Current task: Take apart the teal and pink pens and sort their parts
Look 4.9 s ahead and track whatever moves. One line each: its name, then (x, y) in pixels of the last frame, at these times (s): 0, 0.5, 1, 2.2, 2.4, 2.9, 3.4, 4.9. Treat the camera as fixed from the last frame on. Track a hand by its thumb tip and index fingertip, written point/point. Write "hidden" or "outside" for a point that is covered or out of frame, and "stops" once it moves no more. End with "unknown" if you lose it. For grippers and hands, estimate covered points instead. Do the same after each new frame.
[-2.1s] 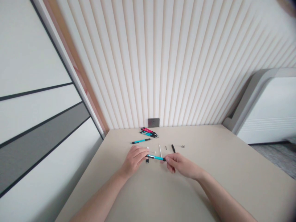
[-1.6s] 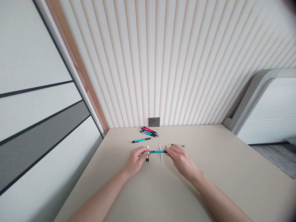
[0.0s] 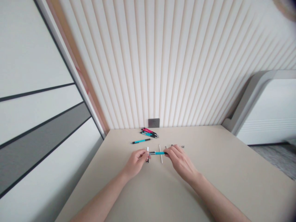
teal pen barrel with black clicker: (157, 154) (155, 157) (156, 154) (155, 159) (155, 155) (155, 155) (156, 149) (161, 163)
black pen grip section: (166, 154) (167, 154) (167, 155) (164, 162) (165, 155) (163, 156) (168, 144) (156, 163)
left hand: (149, 153)/(150, 160) (149, 160)/(150, 158) (148, 155)/(150, 155) (146, 159)/(149, 155) (147, 156)/(147, 159) (146, 154)/(148, 153) (149, 154)/(152, 151) (155, 164)/(153, 165)
right hand: (166, 155)/(163, 154) (165, 156)/(165, 163) (165, 156)/(162, 154) (165, 156)/(169, 170) (167, 152)/(170, 163) (166, 156)/(166, 162) (167, 150)/(160, 151) (163, 164)/(166, 174)

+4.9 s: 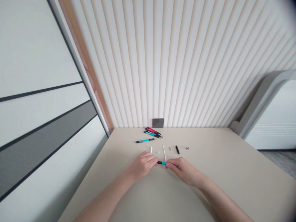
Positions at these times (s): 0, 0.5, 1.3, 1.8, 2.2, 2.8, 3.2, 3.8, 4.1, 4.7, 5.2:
teal pen barrel with black clicker: (165, 163) (167, 159) (164, 160) (164, 159) (167, 158) (172, 152) (167, 165) (165, 169) stops
black pen grip section: (160, 163) (158, 160) (156, 160) (155, 159) (156, 158) (154, 153) (149, 148) (156, 157) (150, 149) (145, 147) (148, 149)
white ink refill: hidden hidden hidden hidden hidden (161, 153) (156, 147) (162, 158) (163, 149) (167, 147) (166, 148)
left hand: (159, 164)/(156, 165) (157, 163)/(160, 156) (153, 157)/(155, 159) (157, 163)/(158, 154) (155, 158)/(154, 163) (151, 155)/(157, 154) (147, 150)/(152, 148) (154, 158)/(160, 156) (150, 151)/(153, 150) (146, 148)/(147, 147) (147, 149)/(147, 150)
right hand: (167, 164)/(169, 174) (169, 161)/(167, 160) (167, 162)/(163, 162) (167, 161)/(163, 161) (169, 159)/(166, 159) (172, 154)/(170, 153) (166, 165)/(165, 168) (166, 157)/(163, 158) (174, 150)/(170, 151) stops

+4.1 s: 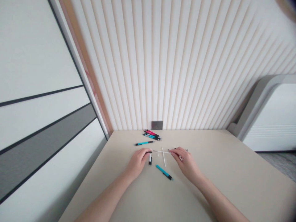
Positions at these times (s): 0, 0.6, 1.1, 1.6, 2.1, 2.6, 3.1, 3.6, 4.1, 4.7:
black pen grip section: (149, 152) (145, 149) (147, 151) (154, 157) (151, 153) (157, 162) (158, 162) (158, 162) (168, 150) (179, 152)
small metal spring: (155, 150) (159, 147) (158, 149) hidden hidden hidden hidden hidden (153, 155) (146, 149)
left hand: (149, 154)/(152, 152) (145, 151)/(147, 149) (146, 152)/(147, 153) (153, 158)/(155, 150) (148, 153)/(150, 150) (155, 162)/(159, 156) (160, 171)/(165, 159) (158, 165)/(160, 159) (151, 157)/(153, 156) (144, 150)/(146, 150)
right hand: (173, 153)/(169, 153) (175, 151)/(171, 152) (174, 152)/(170, 154) (169, 155)/(165, 157) (176, 153)/(173, 154) (169, 157)/(165, 158) (159, 164)/(160, 169) (162, 163)/(159, 164) (173, 153)/(169, 151) (181, 155)/(181, 158)

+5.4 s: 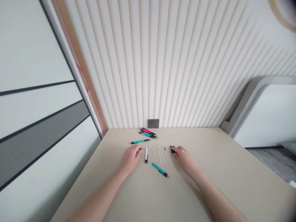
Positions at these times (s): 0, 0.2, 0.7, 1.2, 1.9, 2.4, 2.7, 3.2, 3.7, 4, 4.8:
teal pen barrel with black clicker: (160, 170) (160, 170) (160, 170) (160, 170) (160, 170) (160, 170) (160, 170) (160, 176) (156, 158) (155, 156) (142, 153)
small metal spring: (143, 149) (143, 150) hidden hidden (166, 149) stops
left hand: (142, 150)/(143, 151) (143, 150)/(143, 151) (155, 161)/(154, 164) (155, 163)/(157, 163) (157, 171)/(159, 171) (157, 170)/(159, 171) (157, 171)/(158, 171) (157, 172)/(159, 173) (152, 159)/(154, 158) (149, 158)/(150, 155) (140, 146)/(139, 140)
right hand: (176, 154)/(171, 150) (176, 154)/(171, 149) (157, 165)/(153, 165) (169, 148)/(169, 152) (168, 150)/(169, 154) (165, 155)/(163, 157) (162, 160)/(160, 162) (161, 162)/(158, 161) (162, 156)/(160, 163) (164, 153)/(164, 163) (156, 167)/(154, 171)

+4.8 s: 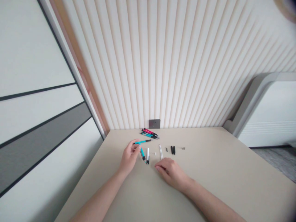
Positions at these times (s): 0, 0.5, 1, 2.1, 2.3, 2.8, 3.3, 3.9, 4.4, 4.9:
teal pen barrel with black clicker: (143, 154) (142, 158) (142, 158) (141, 145) (142, 151) (145, 155) stops
left hand: (141, 146)/(140, 141) (143, 150)/(143, 149) (144, 153)/(146, 150) (138, 151)/(141, 149) (137, 152)/(141, 151) (141, 156)/(145, 155) (142, 153)/(141, 155) (149, 168)/(149, 159) (146, 165)/(149, 158) (136, 147)/(139, 144)
right hand: (158, 168)/(156, 171) (158, 169)/(157, 173) (157, 170)/(157, 174) (158, 171)/(158, 176) (158, 169)/(157, 173) (161, 164)/(160, 166) (170, 163)/(171, 163) (168, 155)/(167, 157) (162, 153)/(159, 148) (161, 152)/(159, 153)

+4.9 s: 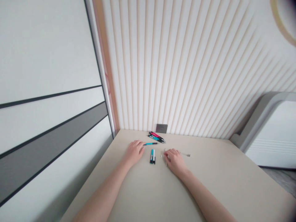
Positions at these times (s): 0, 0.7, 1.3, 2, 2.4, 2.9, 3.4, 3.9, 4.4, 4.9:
teal pen with black grip: (149, 144) (149, 144) (149, 144) (149, 143) (160, 152) stops
left hand: (144, 147)/(146, 145) (144, 147)/(146, 145) (143, 146)/(144, 146) (143, 145)/(144, 144) (151, 152)/(154, 150) (152, 154)/(153, 151) (153, 156)/(152, 155) (150, 155)/(152, 151) (151, 153)/(151, 154) (150, 153)/(153, 151)
right hand: (167, 155)/(164, 156) (165, 157)/(162, 152) (169, 158)/(165, 156) (170, 155)/(166, 155) (171, 155)/(168, 157) (171, 153)/(171, 165) (172, 154)/(172, 163) (172, 151)/(169, 165) (172, 153)/(172, 161) (172, 152)/(170, 164)

